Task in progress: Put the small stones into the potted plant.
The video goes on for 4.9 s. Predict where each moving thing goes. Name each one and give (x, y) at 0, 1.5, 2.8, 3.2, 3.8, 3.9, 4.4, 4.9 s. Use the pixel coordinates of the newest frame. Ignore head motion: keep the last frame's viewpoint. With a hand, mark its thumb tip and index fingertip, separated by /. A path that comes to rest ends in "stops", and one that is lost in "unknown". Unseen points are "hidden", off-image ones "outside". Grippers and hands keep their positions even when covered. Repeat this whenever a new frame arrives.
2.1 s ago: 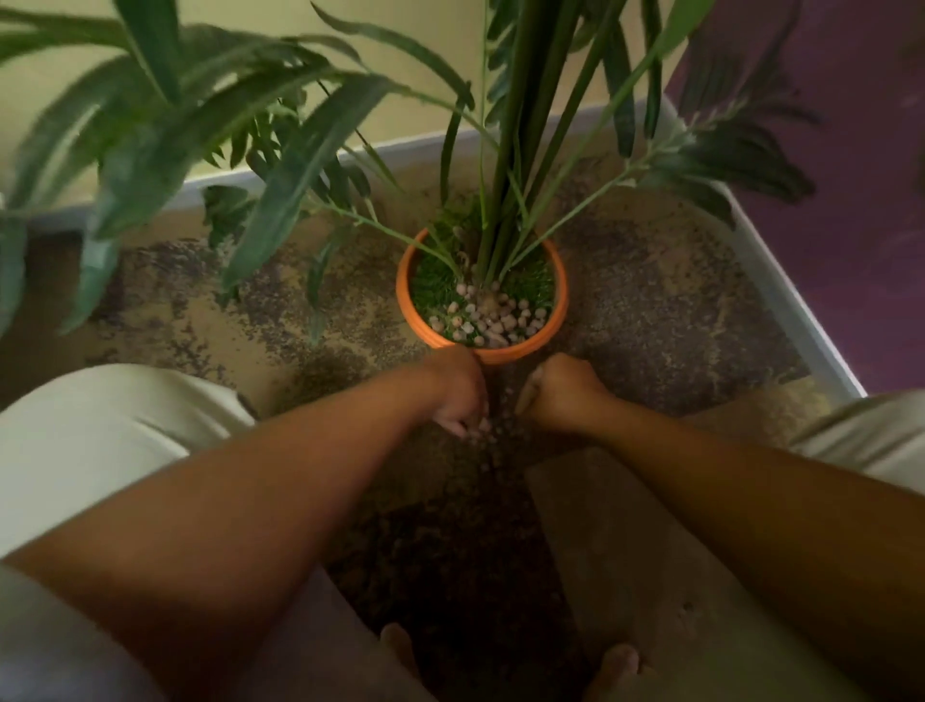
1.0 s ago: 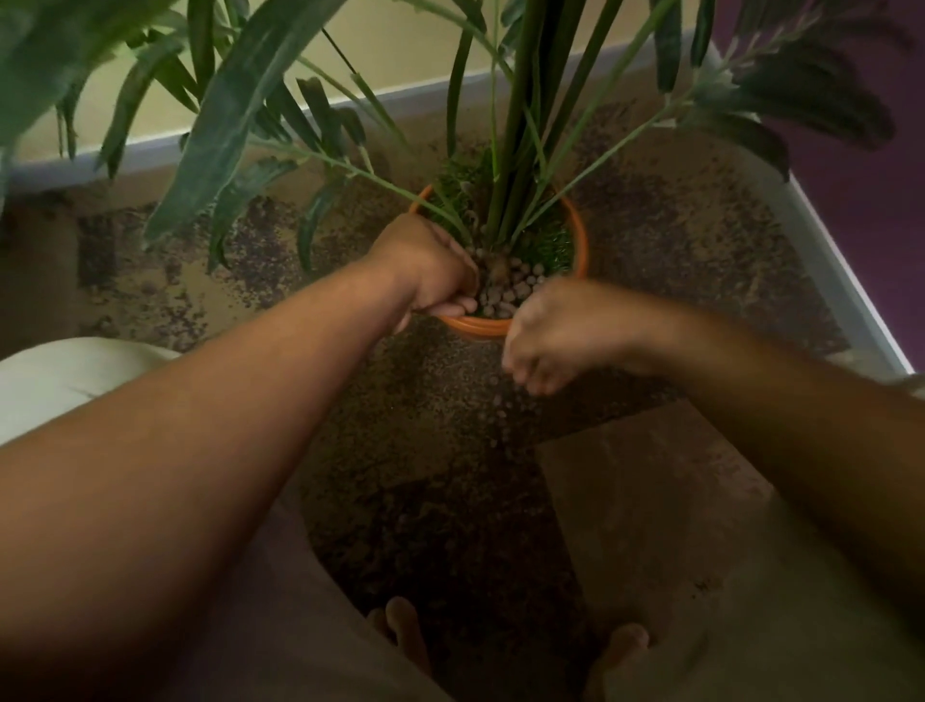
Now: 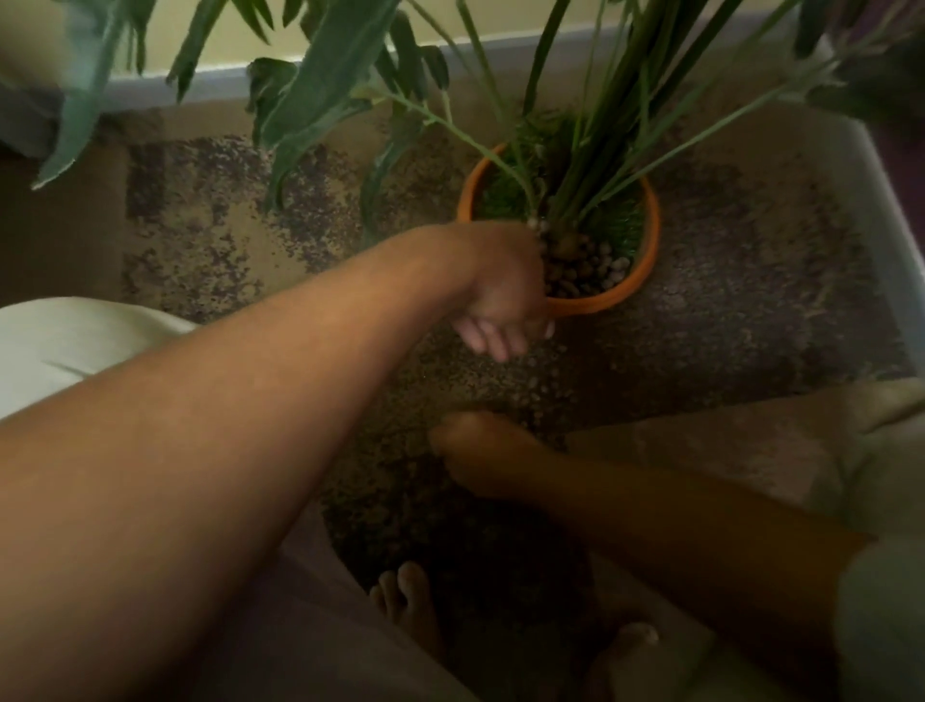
handful of small brown stones: (532, 394) (548, 361) hidden hidden (620, 214) hidden hidden hidden
left hand: (541, 323)/(536, 333) (521, 392)/(526, 385) (524, 356)/(532, 350) (520, 240)/(521, 235) (511, 221)/(515, 209) (514, 235)/(525, 240) (536, 390)/(531, 393) (541, 469)/(517, 410)
right hand: (448, 458)/(439, 454) (543, 374)/(537, 347) (566, 371)/(560, 377) (605, 387)/(599, 389) (626, 213)/(603, 209) (632, 218)/(599, 208) (621, 350)/(611, 348) (555, 439)/(569, 387)

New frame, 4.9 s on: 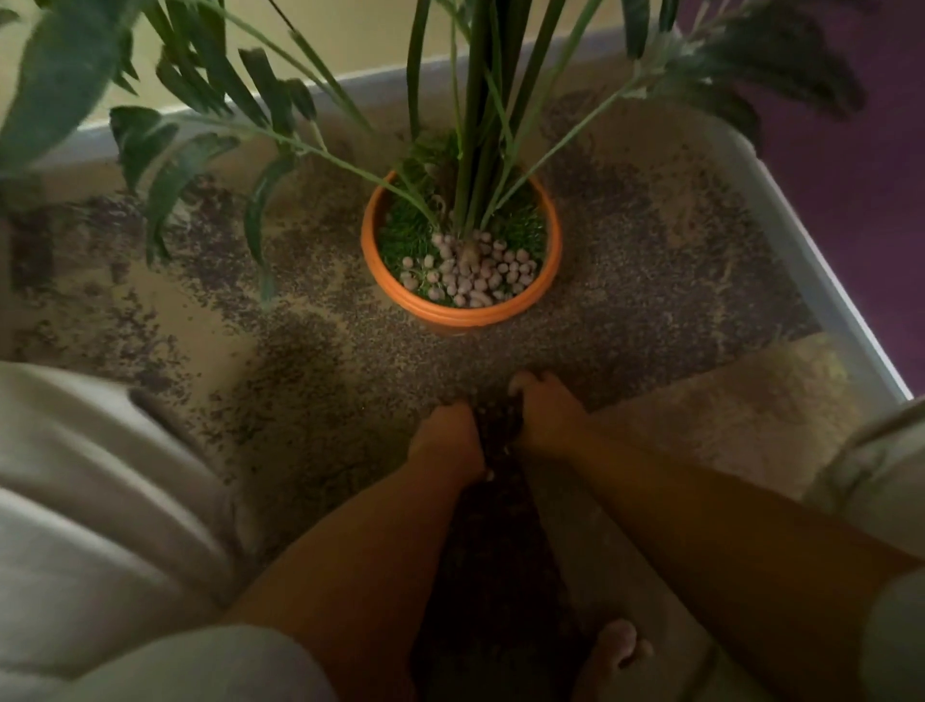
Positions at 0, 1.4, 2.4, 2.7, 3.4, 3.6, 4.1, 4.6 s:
handful of small brown stones: (496, 415) (492, 393) (504, 385) (506, 377) (528, 297) (517, 251) (503, 248) hidden
handful of small brown stones: hidden hidden hidden hidden (438, 294) (416, 249) (421, 237) (429, 236)
left hand: (492, 480)/(462, 424) (456, 401)/(472, 386) (446, 385)/(453, 382) (451, 387)/(453, 381) (440, 291)/(450, 282) (414, 237)/(411, 232) (395, 220)/(406, 215) (490, 364)/(484, 372)
right hand: (502, 447)/(511, 393) (488, 412)/(490, 399) (495, 398)/(495, 388) (494, 391)/(498, 381) (517, 309)/(523, 282) (505, 256)/(517, 235) (528, 259)/(508, 234) (519, 272)/(517, 270)

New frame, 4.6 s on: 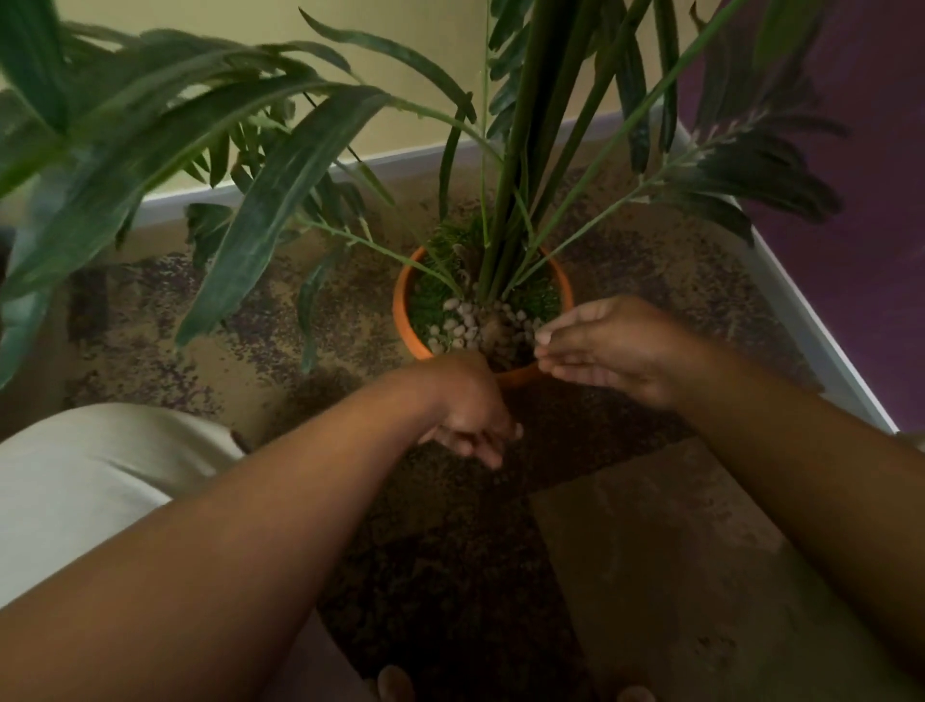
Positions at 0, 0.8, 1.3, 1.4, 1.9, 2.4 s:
left hand: (511, 426)/(505, 434) (485, 450)/(501, 445) (489, 450)/(498, 444) (490, 449)/(498, 442) (465, 394)/(476, 378) (445, 325)/(436, 296)
right hand: (538, 343)/(537, 341) (487, 464)/(489, 455) (512, 458)/(517, 453) (520, 459)/(527, 455) (540, 333)/(551, 329) (542, 329)/(528, 308)

